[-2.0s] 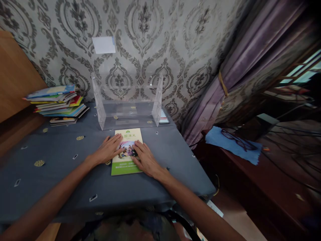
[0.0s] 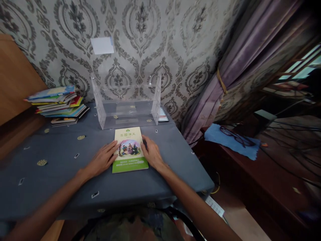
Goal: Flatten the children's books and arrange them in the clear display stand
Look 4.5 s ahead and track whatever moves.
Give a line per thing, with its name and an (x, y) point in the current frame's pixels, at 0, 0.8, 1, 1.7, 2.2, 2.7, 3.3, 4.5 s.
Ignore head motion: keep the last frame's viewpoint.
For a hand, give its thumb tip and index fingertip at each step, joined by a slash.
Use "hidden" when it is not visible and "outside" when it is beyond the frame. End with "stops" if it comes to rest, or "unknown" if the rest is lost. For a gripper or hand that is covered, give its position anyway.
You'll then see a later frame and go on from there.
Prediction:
cream and green children's book: (129, 149) (117, 149) (116, 149) (117, 145) stops
left hand: (116, 154)/(120, 145) (127, 149)/(125, 140) (134, 150)/(132, 140) (136, 147)/(134, 141) (136, 145)/(134, 145) (136, 146)/(134, 145) (136, 147)/(133, 146) (136, 144)/(133, 146)
right hand: (142, 143)/(139, 136) (129, 157)/(123, 152) (143, 138)/(139, 136) (145, 134)/(141, 131) stops

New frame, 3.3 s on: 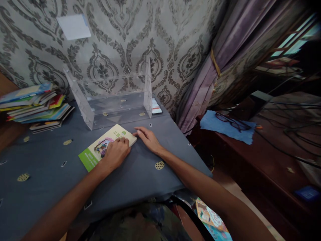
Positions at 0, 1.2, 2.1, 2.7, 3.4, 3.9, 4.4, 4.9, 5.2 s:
left hand: (129, 146)/(127, 145) (129, 143)/(126, 145) (128, 143)/(125, 146) (115, 144)/(114, 143) (106, 146)/(103, 147) (122, 166)/(122, 153) (123, 165)/(122, 159) (122, 162)/(121, 160) (119, 162)/(122, 160)
right hand: (137, 131)/(133, 128) (138, 131)/(133, 128) (138, 130)/(133, 128) (135, 139)/(133, 140) (125, 131)/(123, 128) (125, 130)/(122, 127) (126, 136)/(122, 132) (129, 143)/(123, 142) (129, 143)/(123, 142)

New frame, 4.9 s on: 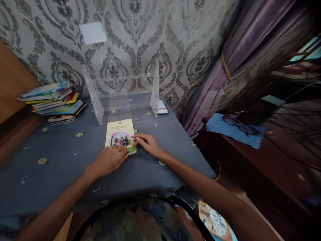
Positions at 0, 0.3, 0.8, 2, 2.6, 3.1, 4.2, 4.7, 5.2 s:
cream and green children's book: (120, 139) (121, 139) (121, 140) (121, 141) (122, 140) (122, 142) (124, 131) (124, 125) (133, 27)
left hand: (128, 155)/(128, 154) (126, 154)/(128, 153) (124, 153)/(128, 152) (118, 137)/(116, 129) (112, 132)/(112, 126) (113, 127)/(115, 129) (107, 121)/(111, 121) (108, 114)/(114, 118) (113, 14)/(114, 29)
right hand: (135, 137)/(130, 137) (136, 137)/(130, 137) (136, 137)/(130, 138) (123, 149)/(122, 137) (123, 135)/(127, 124) (124, 133)/(129, 124) (137, 126)/(135, 124) (139, 119)/(139, 123) (151, 33)/(147, 31)

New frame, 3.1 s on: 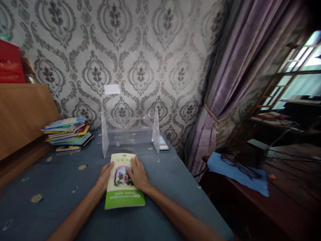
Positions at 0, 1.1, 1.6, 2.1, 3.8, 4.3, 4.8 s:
cream and green children's book: (123, 178) (128, 167) (129, 160) (142, 95) (147, 100) stops
left hand: (117, 161)/(117, 163) (115, 155)/(116, 155) (118, 149)/(120, 152) (132, 92)/(130, 94) (141, 93)/(139, 99) (139, 95)/(135, 100) (136, 104)/(131, 98)
right hand: (126, 168)/(132, 159) (141, 162)/(138, 160) (143, 156)/(142, 159) (153, 97)/(150, 96) (158, 98)/(156, 103) (157, 99)/(156, 104) (165, 101)/(162, 101)

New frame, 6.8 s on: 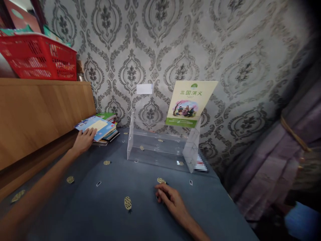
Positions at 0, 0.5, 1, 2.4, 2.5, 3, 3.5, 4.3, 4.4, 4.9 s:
blue children's book: (95, 127) (96, 161) (97, 161) (154, 214) (156, 214) (157, 211) (159, 202) (156, 214) stops
left hand: (92, 137)/(98, 130) (82, 178)/(93, 169) (90, 153)/(89, 149) (149, 183)/(151, 175) (150, 183)/(153, 175) (145, 177)/(149, 173) (142, 177)/(146, 174) (135, 189)/(140, 178) (133, 194)/(139, 182) (139, 191)/(143, 180)
right hand: (158, 189)/(153, 189) (157, 190)/(153, 190) (157, 189)/(153, 191) (157, 194)/(153, 184) (159, 192)/(155, 182) (161, 187)/(160, 174) (163, 194)/(162, 177) (163, 189)/(163, 176) (163, 189)/(163, 176) (165, 188)/(165, 180)

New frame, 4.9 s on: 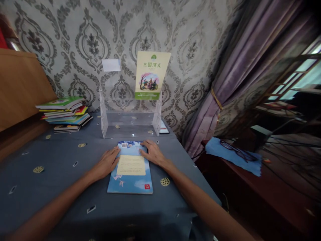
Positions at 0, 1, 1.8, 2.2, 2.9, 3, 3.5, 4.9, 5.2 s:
blue children's book: (131, 165) (130, 166) (130, 165) (129, 165) (129, 165) (129, 165) (129, 166) (124, 159) (131, 155)
left hand: (119, 158)/(121, 150) (139, 151)/(147, 146) (139, 171)/(150, 171) (129, 198)/(149, 194) (99, 192)/(116, 183) (102, 190)/(116, 180) (112, 171)/(117, 161) (112, 160)/(114, 161) (120, 135)/(119, 134)
right hand: (140, 149)/(140, 145) (150, 138)/(148, 132) (148, 138)/(145, 136) (148, 139)/(145, 137) (146, 141)/(144, 139) (146, 142)/(143, 140) (143, 146)/(141, 145) (150, 157)/(140, 167) (144, 170)/(140, 169)

